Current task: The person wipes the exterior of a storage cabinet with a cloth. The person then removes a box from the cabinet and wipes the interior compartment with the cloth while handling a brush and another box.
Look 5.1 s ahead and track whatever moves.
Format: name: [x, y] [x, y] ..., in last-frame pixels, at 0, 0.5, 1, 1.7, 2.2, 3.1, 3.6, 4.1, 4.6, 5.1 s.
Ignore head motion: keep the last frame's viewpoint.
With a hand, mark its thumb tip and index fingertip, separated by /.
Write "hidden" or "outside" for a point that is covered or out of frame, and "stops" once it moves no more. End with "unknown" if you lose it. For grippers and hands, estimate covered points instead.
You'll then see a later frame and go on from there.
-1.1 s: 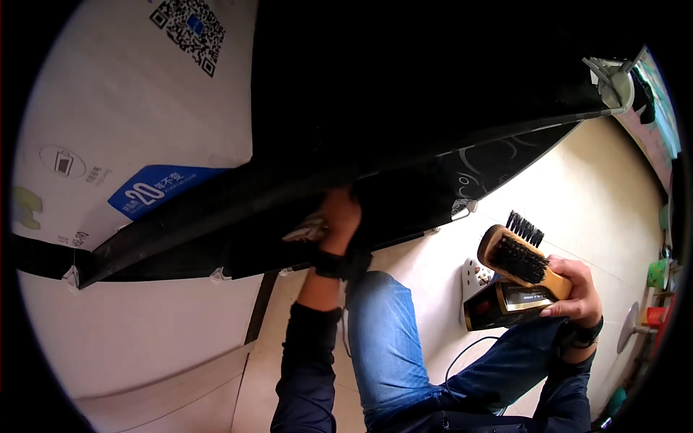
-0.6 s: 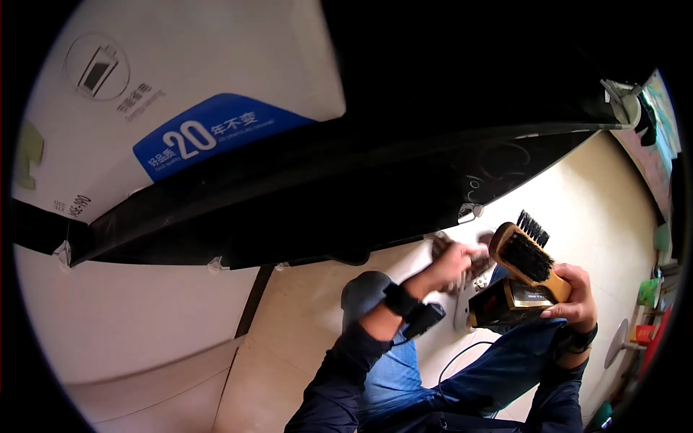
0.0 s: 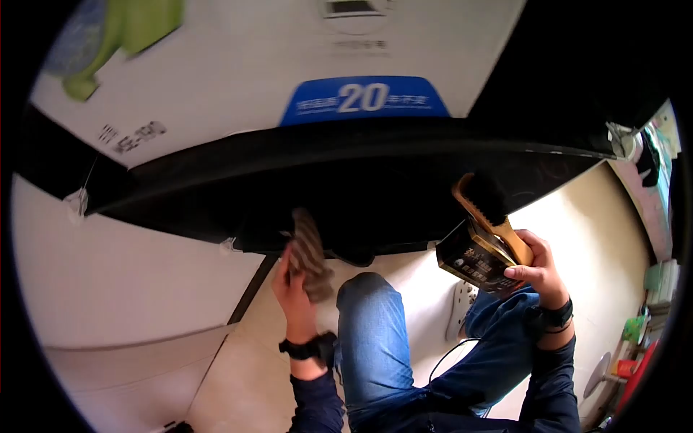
brown striped cloth: [310, 255] [322, 225] [426, 258] [336, 296] [289, 323] [298, 317] [296, 320] [229, 297] [263, 230] [273, 229]
wooden brushes and black-gold box: [484, 241] [479, 243] [487, 251] [438, 236] [364, 189] [376, 197] stops
left hand: [303, 270]/[294, 246] [342, 231]/[341, 214] [462, 262]/[463, 255] [312, 297]/[324, 286] [265, 334]/[273, 321] [276, 325]/[283, 314] [277, 327]/[283, 318] [220, 305]/[216, 294] [290, 230]/[284, 218] [294, 239]/[294, 227]
right hand: [507, 274]/[504, 242] [502, 273]/[499, 241] [506, 280]/[505, 247] [454, 259]/[456, 230] [379, 211]/[380, 187] [392, 189]/[393, 190] [395, 222]/[401, 204] [409, 242]/[416, 245] [423, 266]/[429, 247] [419, 270]/[416, 259]

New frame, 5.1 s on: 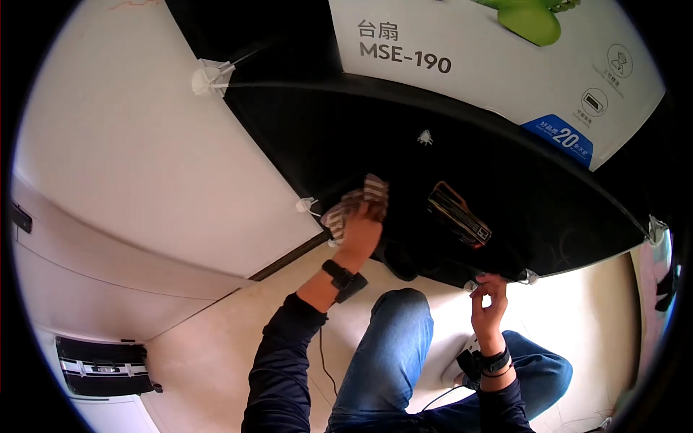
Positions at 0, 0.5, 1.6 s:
brown striped cloth: [357, 206] [285, 258] [319, 215]
left hand: [373, 223]/[378, 212] [262, 243]/[264, 224] [307, 211]/[317, 208]
right hand: [480, 291]/[485, 278] [473, 288]/[473, 278] [463, 286]/[463, 275]

